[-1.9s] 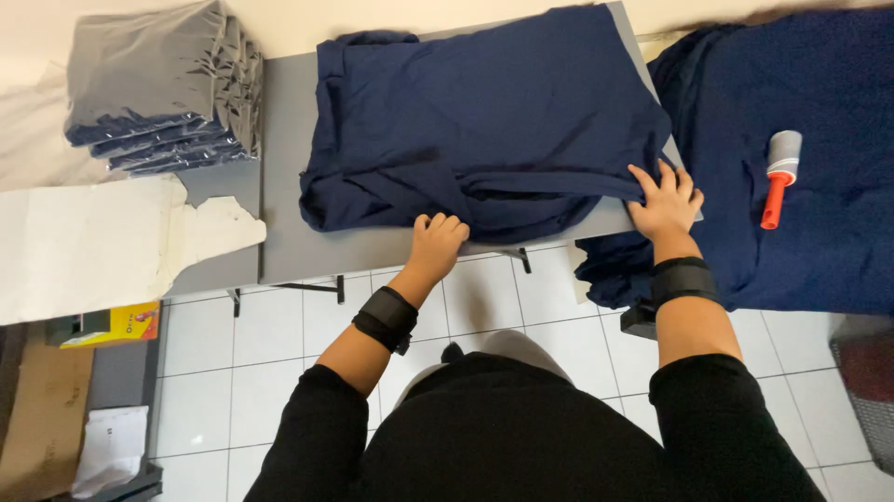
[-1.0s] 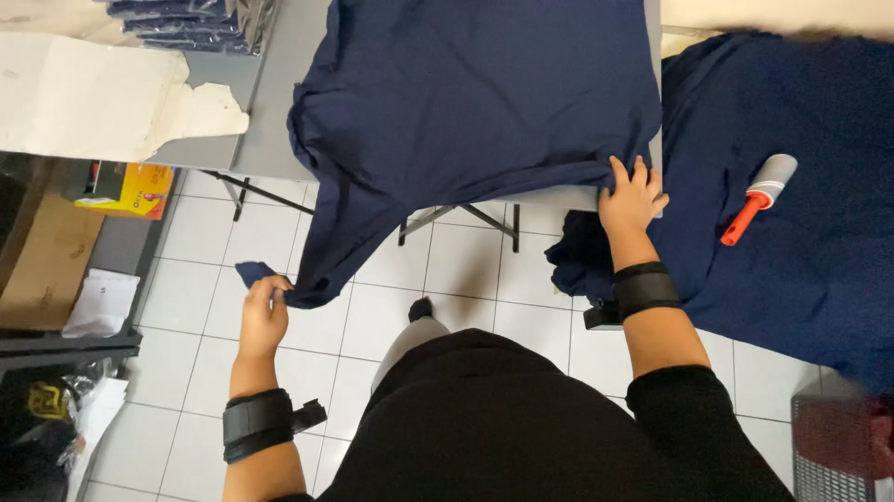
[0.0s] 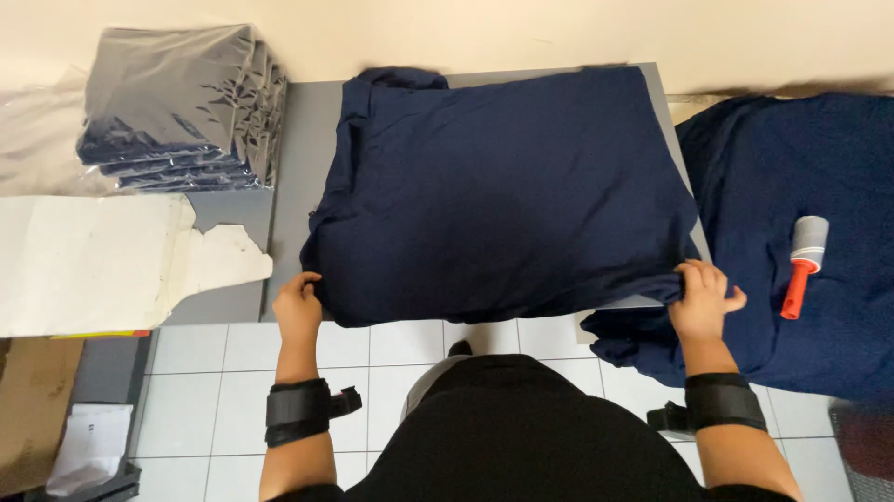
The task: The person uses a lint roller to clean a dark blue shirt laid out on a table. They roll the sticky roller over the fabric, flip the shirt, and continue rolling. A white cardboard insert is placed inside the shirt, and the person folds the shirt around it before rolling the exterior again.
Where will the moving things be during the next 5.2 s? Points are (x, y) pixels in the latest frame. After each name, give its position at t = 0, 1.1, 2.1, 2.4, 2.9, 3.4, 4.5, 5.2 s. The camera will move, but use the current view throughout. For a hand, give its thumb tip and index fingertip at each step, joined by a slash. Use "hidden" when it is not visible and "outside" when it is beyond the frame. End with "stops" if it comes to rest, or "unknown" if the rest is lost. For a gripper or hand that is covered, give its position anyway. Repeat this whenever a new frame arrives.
dark blue long-sleeved shirt: (503, 195) (486, 220) (492, 224) (491, 228) (496, 238) (487, 231) (492, 201) (488, 202)
left hand: (311, 287)/(316, 276) (309, 299)/(295, 289) (294, 295)/(288, 279) (280, 265)/(280, 264) (331, 160)/(316, 154) (298, 115)/(297, 115) (340, 114)/(328, 108) (325, 263)/(326, 237)
right hand: (681, 296)/(678, 272) (477, 130)/(460, 129) (495, 124)/(470, 105) (593, 150)/(594, 118) (597, 165)/(598, 121) (594, 147)/(602, 105) (572, 172)/(574, 137) (594, 300)/(605, 265)

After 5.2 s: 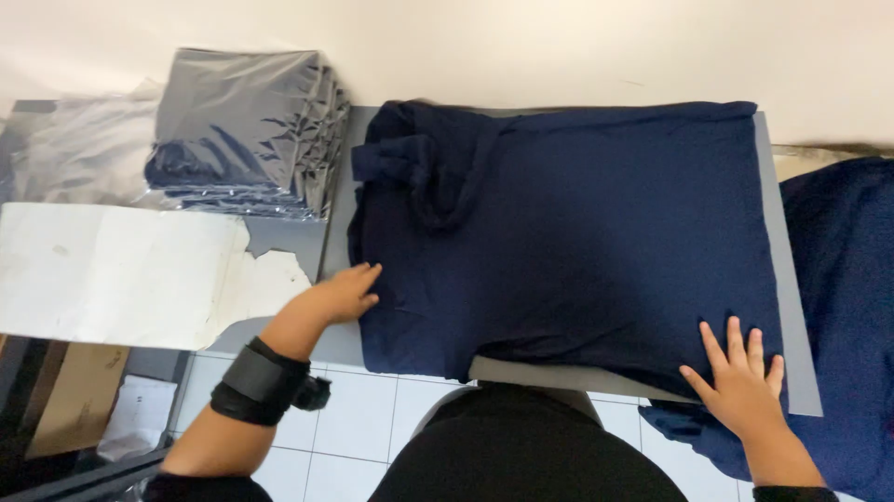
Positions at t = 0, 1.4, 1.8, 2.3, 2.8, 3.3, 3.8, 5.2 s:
dark blue long-sleeved shirt: (566, 237) (570, 242) (569, 233) (559, 238) (566, 236) (550, 245) (558, 237) (510, 248)
left hand: (375, 292)/(377, 261) (359, 319)/(345, 310) (368, 330)/(365, 332) (347, 329)/(340, 322) (370, 325)/(366, 323) (330, 316)/(325, 306) (355, 298)/(348, 304) (346, 299)/(343, 280)
right hand: (684, 365)/(702, 324) (700, 364)/(723, 325) (702, 358)/(726, 320) (699, 358)/(722, 321) (701, 355)/(724, 317) (686, 348)/(708, 308) (611, 385)/(611, 378) (458, 403)/(461, 388)

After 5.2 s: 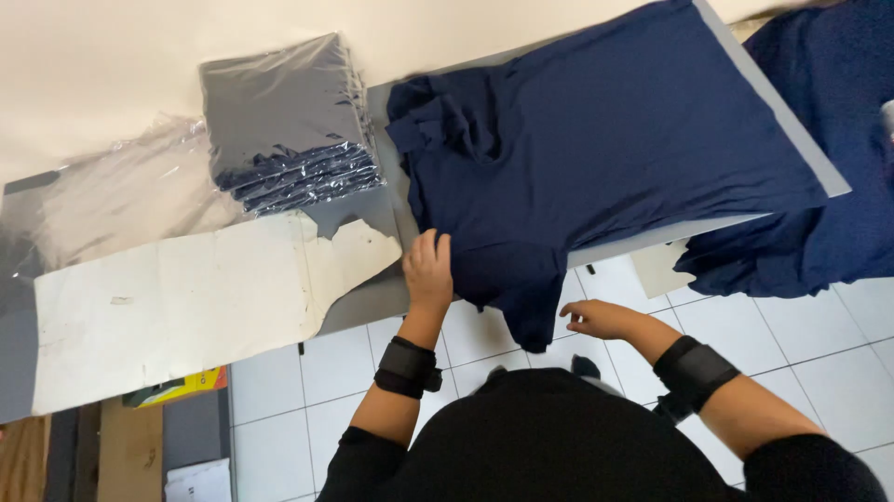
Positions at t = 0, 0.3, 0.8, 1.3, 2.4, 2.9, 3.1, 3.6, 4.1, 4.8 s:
dark blue long-sleeved shirt: (594, 146) (610, 137) (608, 163) (616, 177) (600, 159) (604, 156) (560, 201) (595, 171) (596, 169) (608, 174)
left hand: (444, 255)/(439, 235) (443, 253)/(445, 230) (449, 280)/(456, 254) (437, 283)/(447, 260) (417, 137)/(416, 148) (402, 131)/(375, 115) (402, 133)/(383, 133) (418, 140)/(404, 132) (432, 145)/(403, 132) (442, 141)/(428, 126)
right hand: (567, 329)/(561, 319) (514, 254)/(505, 251) (472, 150)/(467, 142) (723, 56)/(710, 44) (753, 206)/(735, 174) (766, 205)/(749, 169) (757, 172)/(736, 158) (644, 69)/(632, 56) (677, 80)/(678, 49) (651, 68)/(649, 60)

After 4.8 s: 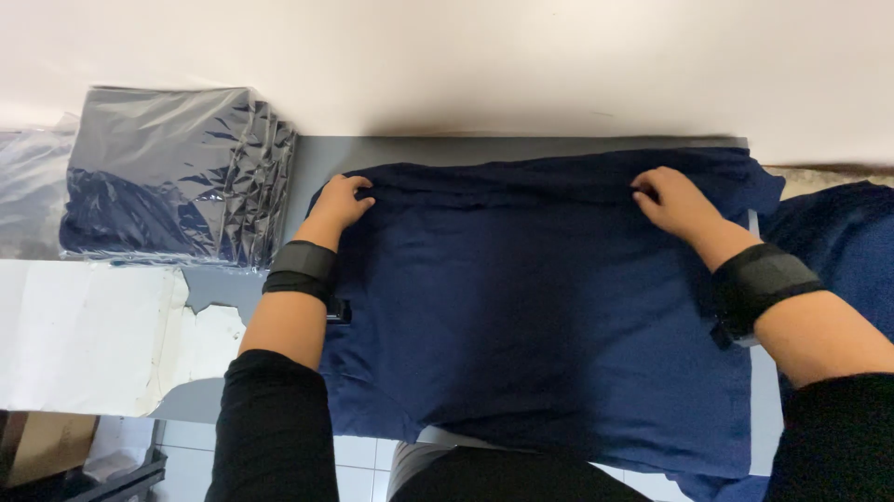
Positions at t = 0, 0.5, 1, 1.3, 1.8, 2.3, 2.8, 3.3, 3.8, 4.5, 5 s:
dark blue long-sleeved shirt: (538, 307) (522, 303) (557, 297) (562, 283) (556, 272) (545, 279) (519, 270) (520, 287) (510, 302) (485, 312) (487, 301)
lint roller with red handle: outside outside outside outside outside outside outside outside (548, 424) (533, 380) (730, 453)
left hand: (373, 205)/(364, 182) (380, 231)/(344, 168) (385, 205)/(346, 161) (378, 145)/(370, 137) (359, 152)/(337, 130) (354, 271)/(334, 226) (360, 349)/(328, 306) (365, 367)/(331, 327) (367, 383)/(324, 332) (354, 374)/(316, 330) (360, 374)/(322, 331)
right hand: (634, 199)/(637, 185) (536, 228)/(527, 163) (606, 206)/(615, 170) (656, 193)/(680, 180) (697, 187)/(729, 169) (673, 363)/(663, 310) (759, 414)/(785, 378) (885, 449)/outside (571, 454)/(575, 446) (541, 410)/(548, 395) (699, 466)/(711, 466)

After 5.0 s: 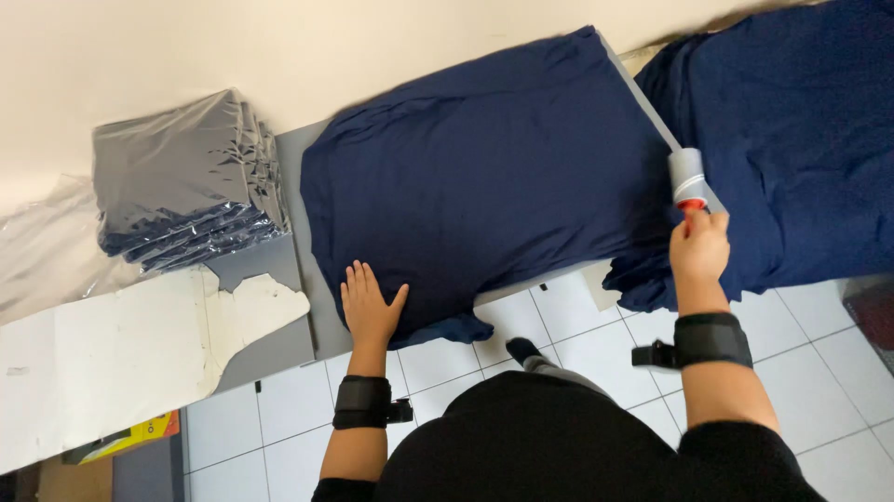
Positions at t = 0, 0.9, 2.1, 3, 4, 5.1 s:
lint roller with red handle: (690, 194) (666, 208) (459, 266) (458, 243) (578, 163) (636, 122)
left hand: (405, 287)/(361, 264) (401, 289)/(358, 265) (400, 292)/(357, 268) (388, 291)/(354, 268) (387, 298)/(353, 273) (387, 303)/(357, 280)
right hand: (680, 224)/(686, 218) (673, 243)/(676, 234) (495, 285)/(481, 273) (492, 269)/(481, 260) (591, 196)/(586, 177) (644, 146)/(647, 136)

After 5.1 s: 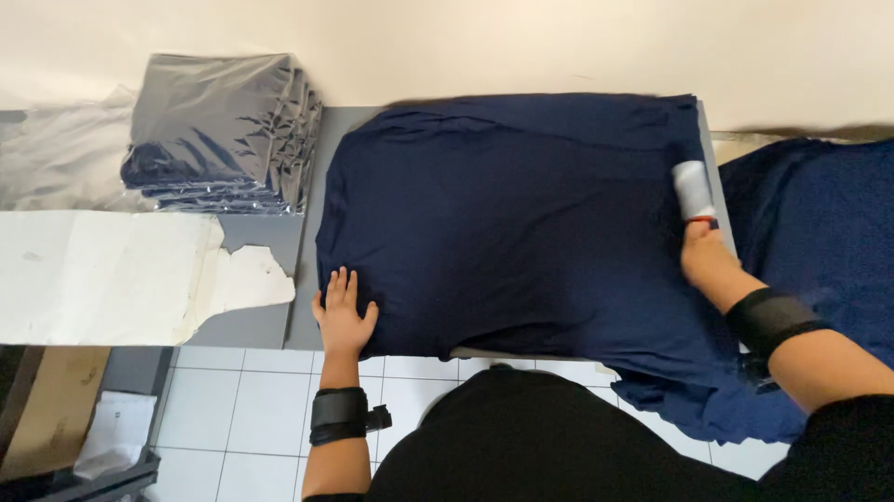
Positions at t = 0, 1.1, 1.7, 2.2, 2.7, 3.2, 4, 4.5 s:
lint roller with red handle: (697, 208) (453, 262) (439, 270) (436, 273) (672, 260) (727, 274) (864, 338) hidden
left hand: (371, 304)/(351, 272) (369, 291)/(346, 263) (347, 283)/(330, 256) (372, 279)/(339, 253) (362, 290)/(339, 266) (353, 290)/(334, 269) (346, 298)/(328, 279) (304, 334)/(257, 322)
right hand: (695, 235)/(704, 225) (480, 297)/(474, 281) (455, 311)/(449, 291) (455, 311)/(445, 293) (660, 303)/(669, 276) (728, 312)/(747, 287) (807, 345)/(823, 322) unknown

